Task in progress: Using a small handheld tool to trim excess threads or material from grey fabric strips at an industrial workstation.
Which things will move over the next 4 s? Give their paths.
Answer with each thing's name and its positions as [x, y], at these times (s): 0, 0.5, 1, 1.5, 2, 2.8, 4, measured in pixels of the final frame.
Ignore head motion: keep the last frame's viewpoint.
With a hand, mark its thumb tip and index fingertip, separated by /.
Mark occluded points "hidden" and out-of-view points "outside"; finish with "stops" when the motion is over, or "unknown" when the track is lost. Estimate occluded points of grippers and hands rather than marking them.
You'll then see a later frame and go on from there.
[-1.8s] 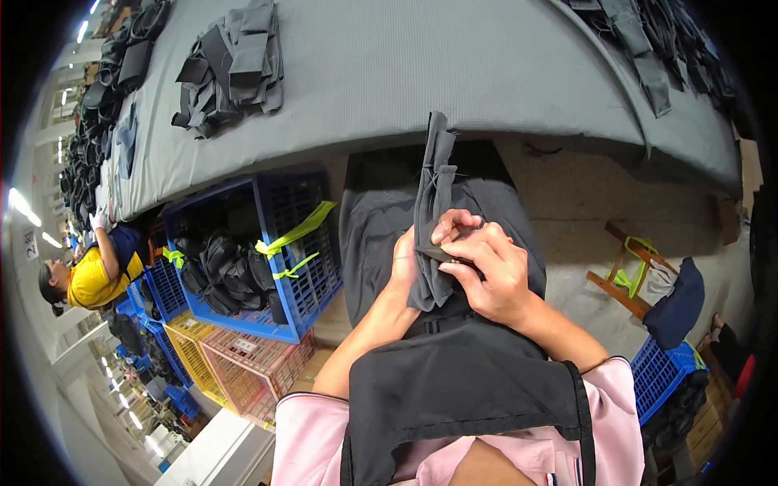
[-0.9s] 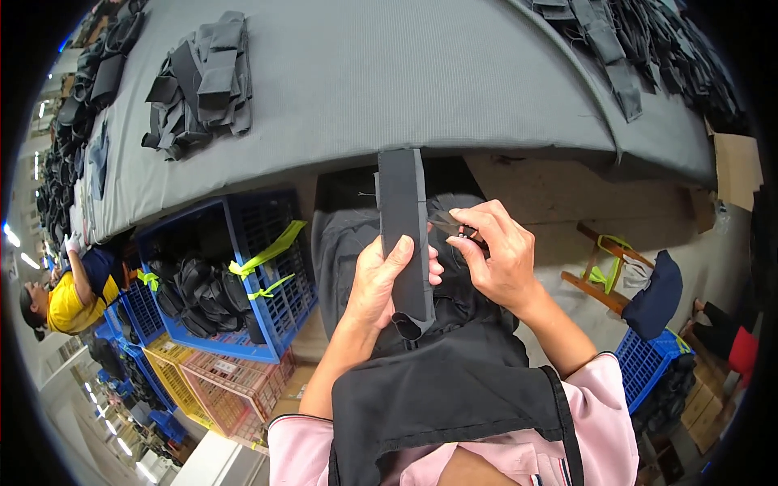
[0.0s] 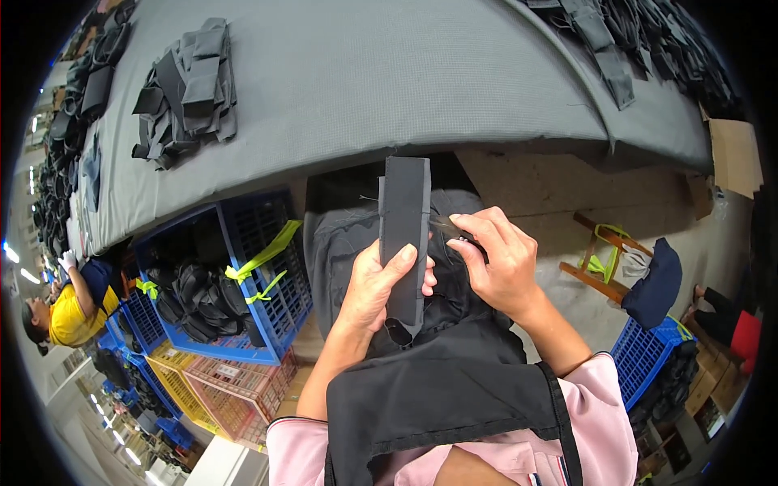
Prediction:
grey fabric strip: [405, 239] [408, 241] [412, 241] [423, 246] [438, 254] [443, 246] [465, 213]
small thread snips: [456, 231] [457, 229] [464, 233] [440, 228] [487, 185] hidden [503, 183]
left hand: [414, 246]/[423, 236] [417, 247]/[426, 237] [420, 247]/[430, 240] [434, 255]/[435, 253] [436, 254]/[447, 226] [450, 236]/[455, 203] [477, 256]/[455, 175]
right hand: [455, 239]/[461, 218] [457, 237]/[460, 217] [461, 238]/[465, 220] [445, 240]/[446, 220] [461, 208]/[461, 190] [504, 191]/[495, 187] [490, 187]/[489, 190]

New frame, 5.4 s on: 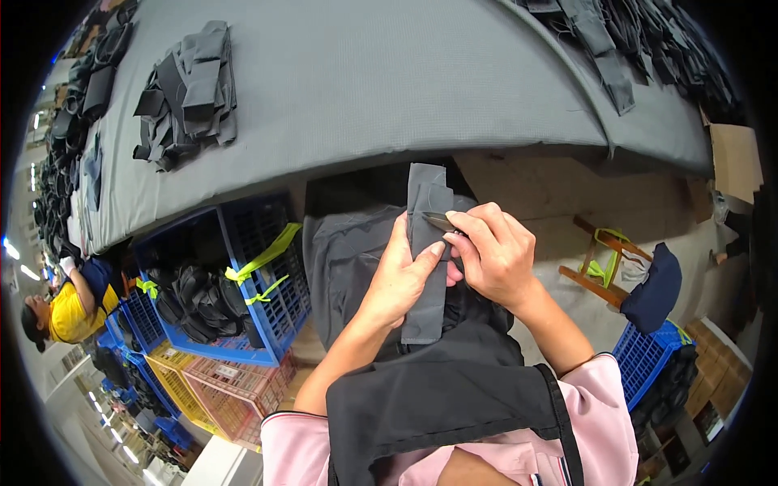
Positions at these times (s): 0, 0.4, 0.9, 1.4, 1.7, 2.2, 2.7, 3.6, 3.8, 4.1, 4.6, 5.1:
grey fabric strip: [427, 249] [428, 249] [433, 249] [429, 244] [427, 244] [422, 238] [423, 233] [417, 231] [417, 230] [415, 229] [423, 235] [428, 256]
small thread snips: [446, 225] [448, 228] [444, 228] [469, 222] [462, 255] [486, 223] [459, 248] [457, 246] [455, 242] [453, 243] [458, 248] [444, 260]
left hand: [442, 242]/[436, 212] [444, 242]/[435, 209] [450, 246]/[443, 216] [447, 241]/[438, 223] [433, 239]/[426, 226] [422, 238]/[419, 212] [425, 238]/[414, 208] [426, 241]/[397, 205] [423, 240]/[400, 205] [421, 239]/[402, 206] [423, 239]/[410, 209] [428, 267]/[426, 232]
right hand: [452, 235]/[458, 216] [454, 239]/[455, 221] [451, 239]/[453, 222] [452, 235]/[459, 217] [443, 249]/[451, 245] [461, 230]/[464, 203] [460, 260]/[468, 241] [454, 256]/[464, 239] [452, 254]/[463, 237] [453, 255]/[462, 237] [457, 253]/[467, 239] [455, 268]/[454, 249]

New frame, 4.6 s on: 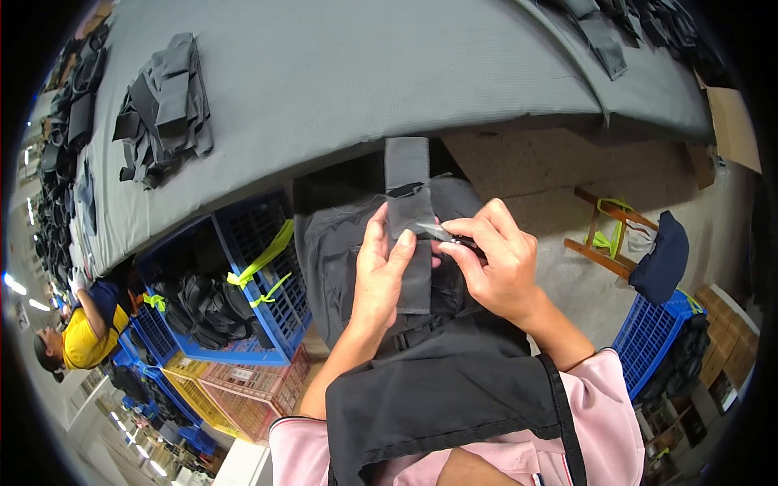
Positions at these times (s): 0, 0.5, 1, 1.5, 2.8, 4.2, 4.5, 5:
grey fabric strip: [411, 224] [420, 246] [423, 255] [425, 237] [420, 240] [431, 242] stops
small thread snips: [447, 236] [435, 248] [438, 253] [453, 269] [476, 221] [454, 220] [444, 220] [447, 220]
left hand: [411, 228]/[397, 197] [419, 257]/[415, 220] [423, 265]/[422, 228] [420, 240]/[420, 217] [429, 241]/[425, 217] [435, 254]/[426, 216] [436, 252]/[427, 217] [441, 254]/[432, 220]
right hand: [448, 240]/[457, 226] [447, 256]/[444, 237] [448, 260]/[440, 240] [449, 262]/[439, 242] [468, 224]/[472, 208] [456, 228]/[460, 211] [462, 230]/[454, 212] [466, 227]/[453, 211]

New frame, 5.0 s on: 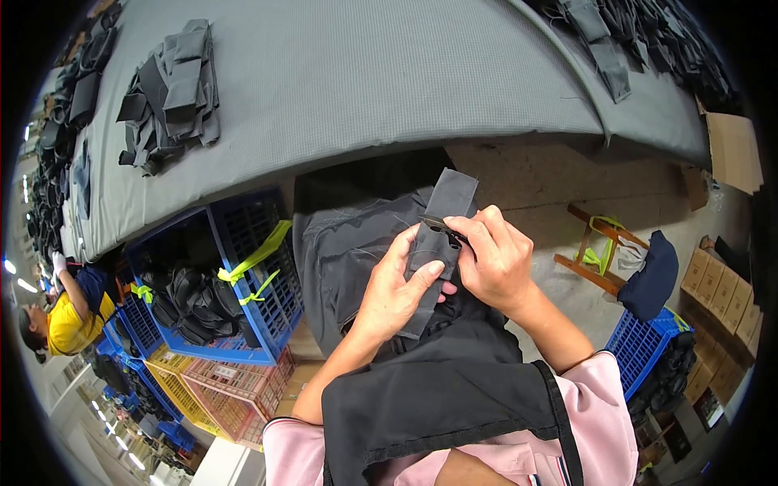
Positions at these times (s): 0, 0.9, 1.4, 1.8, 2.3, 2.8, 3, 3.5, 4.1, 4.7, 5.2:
grey fabric strip: [434, 250] [373, 214] [372, 215] [372, 214] [374, 217] [375, 218] [376, 218] [376, 214] [372, 224] [380, 229] [372, 228]
small thread snips: [449, 228] [436, 287] [436, 290] [432, 289] [421, 297] [416, 298] [418, 297] [434, 279] [440, 270] [447, 260] [429, 276]
left hand: [441, 261]/[433, 227] [364, 201]/[379, 197] [360, 201]/[376, 198] [355, 201]/[374, 199] [358, 205]/[379, 198] [360, 207]/[378, 200] [361, 208]/[380, 200] [360, 212]/[380, 197] [365, 199]/[375, 198] [378, 206]/[384, 200] unknown
right hand: [467, 236]/[456, 219] [435, 297]/[436, 276] [435, 299]/[436, 281] [436, 295]/[438, 283] [426, 306]/[425, 290] [421, 305]/[419, 290] [421, 307]/[421, 293] [424, 290]/[412, 276] [440, 279]/[437, 254] [439, 278]/[439, 254] [436, 285]/[433, 266]

